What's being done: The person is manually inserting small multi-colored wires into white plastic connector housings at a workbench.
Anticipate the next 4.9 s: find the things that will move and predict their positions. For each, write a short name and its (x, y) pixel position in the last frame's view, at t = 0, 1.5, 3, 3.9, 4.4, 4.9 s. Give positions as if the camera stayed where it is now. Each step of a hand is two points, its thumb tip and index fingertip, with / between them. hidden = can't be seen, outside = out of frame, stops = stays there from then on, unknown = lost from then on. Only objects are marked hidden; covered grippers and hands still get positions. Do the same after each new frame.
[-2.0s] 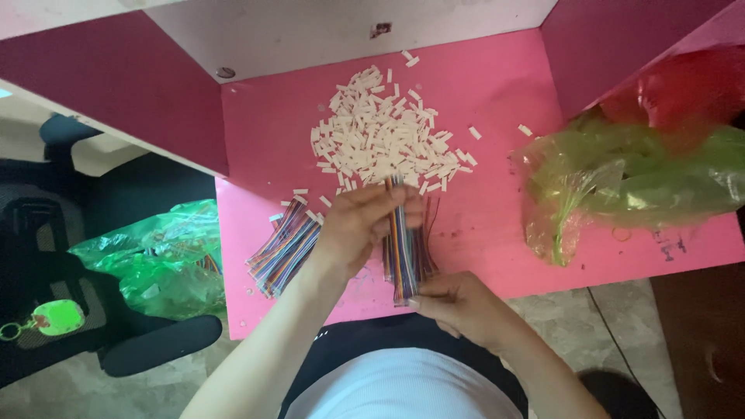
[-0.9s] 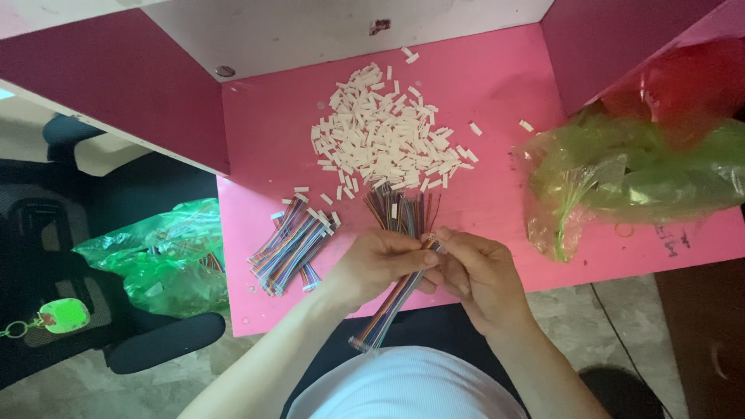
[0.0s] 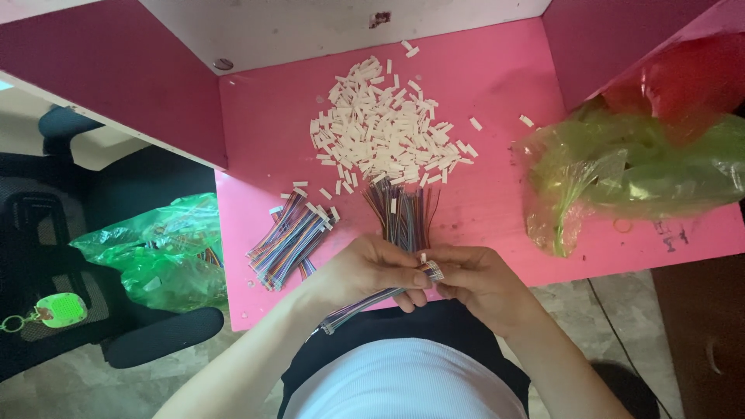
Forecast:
multicolored ribbon wire: (377, 298) (363, 284) (384, 263) (295, 238) hidden hidden
multicolored ribbon wire: hidden hidden hidden hidden (426, 206) (401, 227)
white plastic connector housing: (433, 270) (432, 264) (436, 249) hidden hidden hidden
left hand: (422, 276)/(428, 281) (416, 274)/(413, 283) (426, 259)/(417, 268) (352, 225)/(350, 215) (421, 241)/(421, 243) (395, 181)/(411, 181)
right hand: (438, 268)/(422, 256) (446, 260)/(427, 254) (440, 251)/(435, 248) (425, 270)/(431, 272) (436, 255)/(430, 270) (414, 283)/(409, 293)

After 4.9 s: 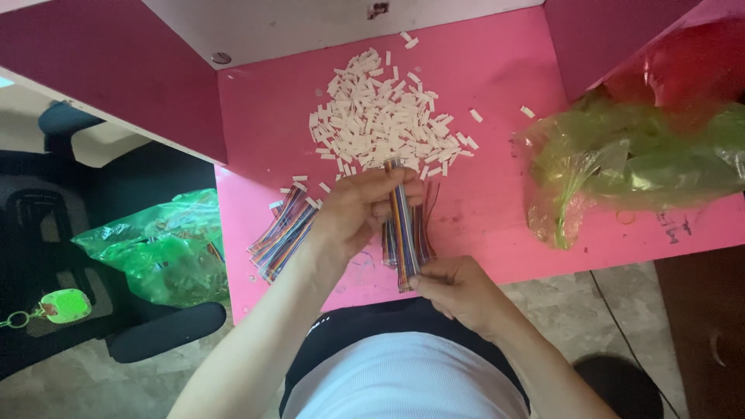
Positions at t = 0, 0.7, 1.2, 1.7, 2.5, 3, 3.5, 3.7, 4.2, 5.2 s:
multicolored ribbon wire: (402, 226) (398, 283) (383, 267) (379, 285) (387, 287) (368, 285) stops
white plastic connector housing: hidden hidden (445, 253) (436, 253) (450, 266) (440, 266) (439, 266) (439, 265) (435, 263) (440, 268)
white plastic connector housing: hidden hidden (454, 259) (445, 274) (466, 279) (474, 286) (472, 286) (473, 287) (481, 292) hidden
left hand: (395, 179)/(412, 179) (433, 245)/(441, 250) (418, 236)/(426, 240) (425, 263)/(432, 268) (434, 273)/(438, 279) (420, 280)/(419, 287) stops
right hand: (416, 282)/(410, 292) (453, 218)/(455, 255) (457, 241)/(438, 217) (447, 246)/(430, 242) (446, 254)/(428, 248) (452, 261)/(439, 258) (454, 261)/(441, 255) (453, 261)/(441, 254) (447, 263)/(438, 258) (453, 271)/(443, 260)

